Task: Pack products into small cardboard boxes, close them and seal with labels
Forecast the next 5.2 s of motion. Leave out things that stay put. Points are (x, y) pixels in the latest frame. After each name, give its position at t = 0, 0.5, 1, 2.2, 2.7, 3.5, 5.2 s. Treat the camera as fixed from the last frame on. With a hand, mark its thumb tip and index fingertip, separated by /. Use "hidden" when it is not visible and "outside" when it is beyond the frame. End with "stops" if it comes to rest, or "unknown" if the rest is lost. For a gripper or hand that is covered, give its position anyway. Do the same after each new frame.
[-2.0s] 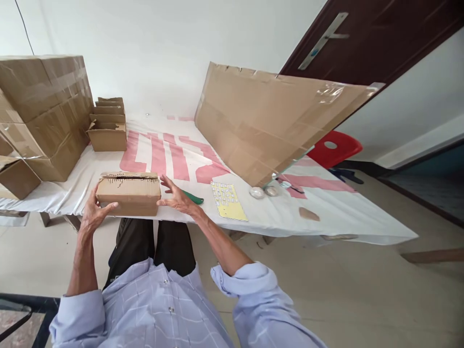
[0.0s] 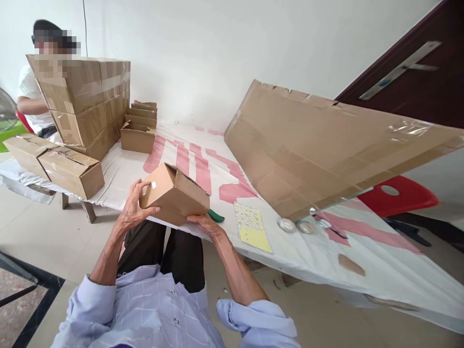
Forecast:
small cardboard box with open flaps: (176, 195) (170, 191) (177, 194) (178, 197) (178, 196) (164, 183) hidden
small white label: (154, 185) (161, 188) (178, 195) (181, 198) (181, 198) (278, 220) (261, 218)
left hand: (159, 210)/(151, 186) (162, 214)/(152, 183) (175, 216)/(167, 189) (175, 216)/(170, 190) (175, 215)/(168, 189) (161, 204)/(138, 171) unknown
right hand: (186, 217)/(185, 207) (206, 199)/(206, 188) (184, 192)/(174, 191) (182, 190)/(179, 195) (183, 190)/(181, 197) (277, 219)/(277, 220) (262, 223)/(257, 222)

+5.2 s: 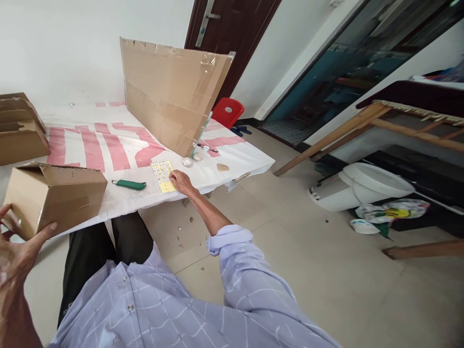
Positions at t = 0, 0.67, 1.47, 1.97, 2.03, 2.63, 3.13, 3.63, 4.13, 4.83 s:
small cardboard box with open flaps: hidden (54, 212) (60, 223) (65, 217) (56, 217) (50, 222) (61, 227) (61, 244) (82, 231) (85, 229)
red snack packet: hidden hidden hidden hidden hidden hidden hidden (68, 247) (75, 236) (83, 223)
right hand: (172, 179)/(169, 180) (171, 184)/(169, 186) (105, 221)/(101, 193) (90, 230)/(92, 192) (89, 232)/(90, 192) (88, 237)/(93, 192) (101, 229)/(97, 190) (91, 267)/(96, 270) (90, 235)/(94, 236) (88, 209)/(95, 213)

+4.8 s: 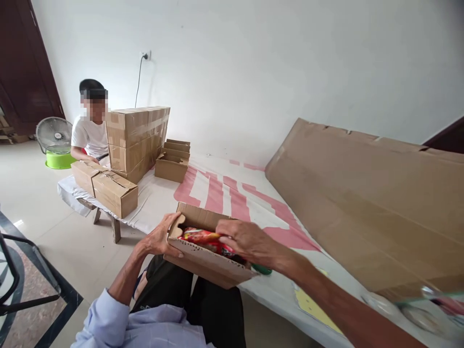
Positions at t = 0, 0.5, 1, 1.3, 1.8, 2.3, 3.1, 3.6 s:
small cardboard box with open flaps: (210, 249) (204, 223) (219, 229) (219, 229) (219, 229) (219, 229) (219, 229) (215, 213)
red snack packet: (207, 242) (227, 220) (206, 227) (225, 210) (212, 190) (212, 192) (187, 163) (165, 178)
left hand: (183, 264)/(182, 212) (189, 222)/(182, 196) (194, 227)/(186, 210) (203, 209)/(196, 193) (203, 188)/(194, 181) (206, 189)/(195, 181) (180, 171)/(165, 165) (159, 181)/(148, 179)
right hand: (220, 236)/(222, 243) (264, 217)/(246, 213) (240, 238)/(244, 216) (258, 215)/(241, 208) (230, 190)/(227, 191) (227, 191)/(225, 193) (250, 229)/(247, 210) (223, 239)/(225, 214)

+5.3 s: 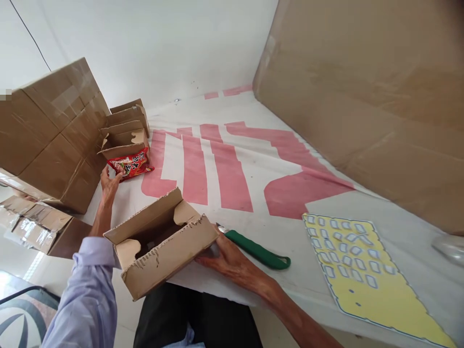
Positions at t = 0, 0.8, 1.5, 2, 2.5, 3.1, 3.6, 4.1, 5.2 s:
small cardboard box with open flaps: (161, 243) (126, 191) (117, 172) (116, 158) (116, 151) (117, 160) stops
small taped cardboard box: (52, 231) (52, 231) (52, 231) (52, 231) (52, 231) (52, 231) (63, 225) (78, 227) (159, 247)
red snack packet: (130, 164) (142, 150) stops
left hand: (123, 174)/(114, 168) (112, 216)/(105, 212) (131, 189)/(125, 197) (129, 172)/(122, 180) (135, 168)/(131, 166) (130, 248)/(126, 223) (59, 244)/(61, 212) (89, 241)/(91, 210) (131, 284)/(119, 229)
right hand: (195, 253)/(192, 223) (155, 208)/(156, 196) (173, 228)/(166, 219) (193, 236)/(185, 227) (192, 232)/(185, 227) (242, 245)/(240, 235) (244, 242)/(243, 236) (242, 238)/(243, 234) (246, 245)/(246, 240)

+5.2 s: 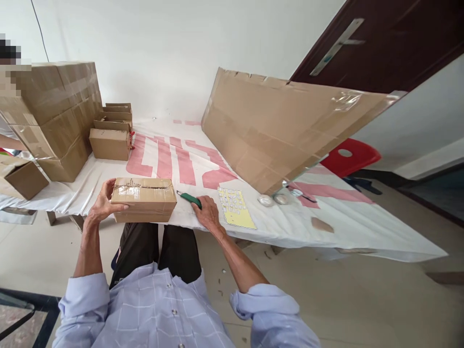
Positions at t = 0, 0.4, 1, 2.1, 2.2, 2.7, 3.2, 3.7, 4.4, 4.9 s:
small taped cardboard box: (144, 199) (155, 203) (161, 206) (170, 202) (170, 202) (163, 198) stops
small white label: hidden hidden hidden (155, 202) (154, 202) (153, 193) (157, 195) (159, 197) stops
left hand: (130, 207)/(119, 181) (137, 214)/(126, 193) (140, 222)/(136, 193) (167, 227)/(153, 187) (167, 231)/(155, 186) (159, 224)/(152, 184) (166, 225)/(154, 184) stops
right hand: (194, 204)/(194, 202) (194, 204)/(195, 203) (196, 206)/(194, 203) (193, 189)/(189, 187) (193, 188)/(189, 187) (185, 187)/(181, 187) (160, 189)/(151, 193) (160, 192)/(157, 197) (161, 192)/(157, 197) (162, 199)/(162, 202)

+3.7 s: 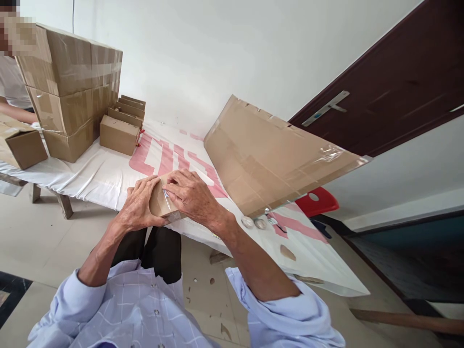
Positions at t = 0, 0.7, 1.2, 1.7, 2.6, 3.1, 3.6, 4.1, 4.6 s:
small white label: (165, 193) (166, 194) (167, 194) (168, 195) (169, 193) (169, 193) (170, 194) (170, 194) (190, 183)
right hand: (167, 189)/(162, 193) (169, 189)/(163, 193) (168, 196)/(167, 199) (170, 195)/(168, 199) (170, 192)/(169, 199) (170, 194)/(171, 200) (172, 192)/(170, 199) (171, 195)/(170, 199) (190, 181)/(189, 188)

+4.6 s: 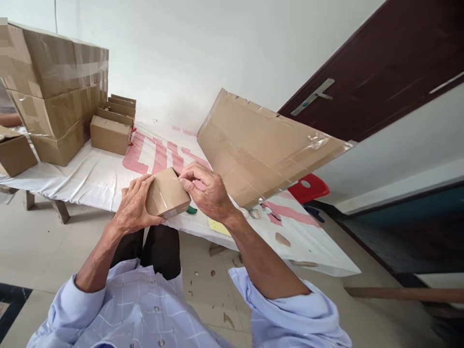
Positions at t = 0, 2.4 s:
small white label: (181, 180) (227, 213)
right hand: (180, 178)/(180, 185) (229, 214)/(225, 216)

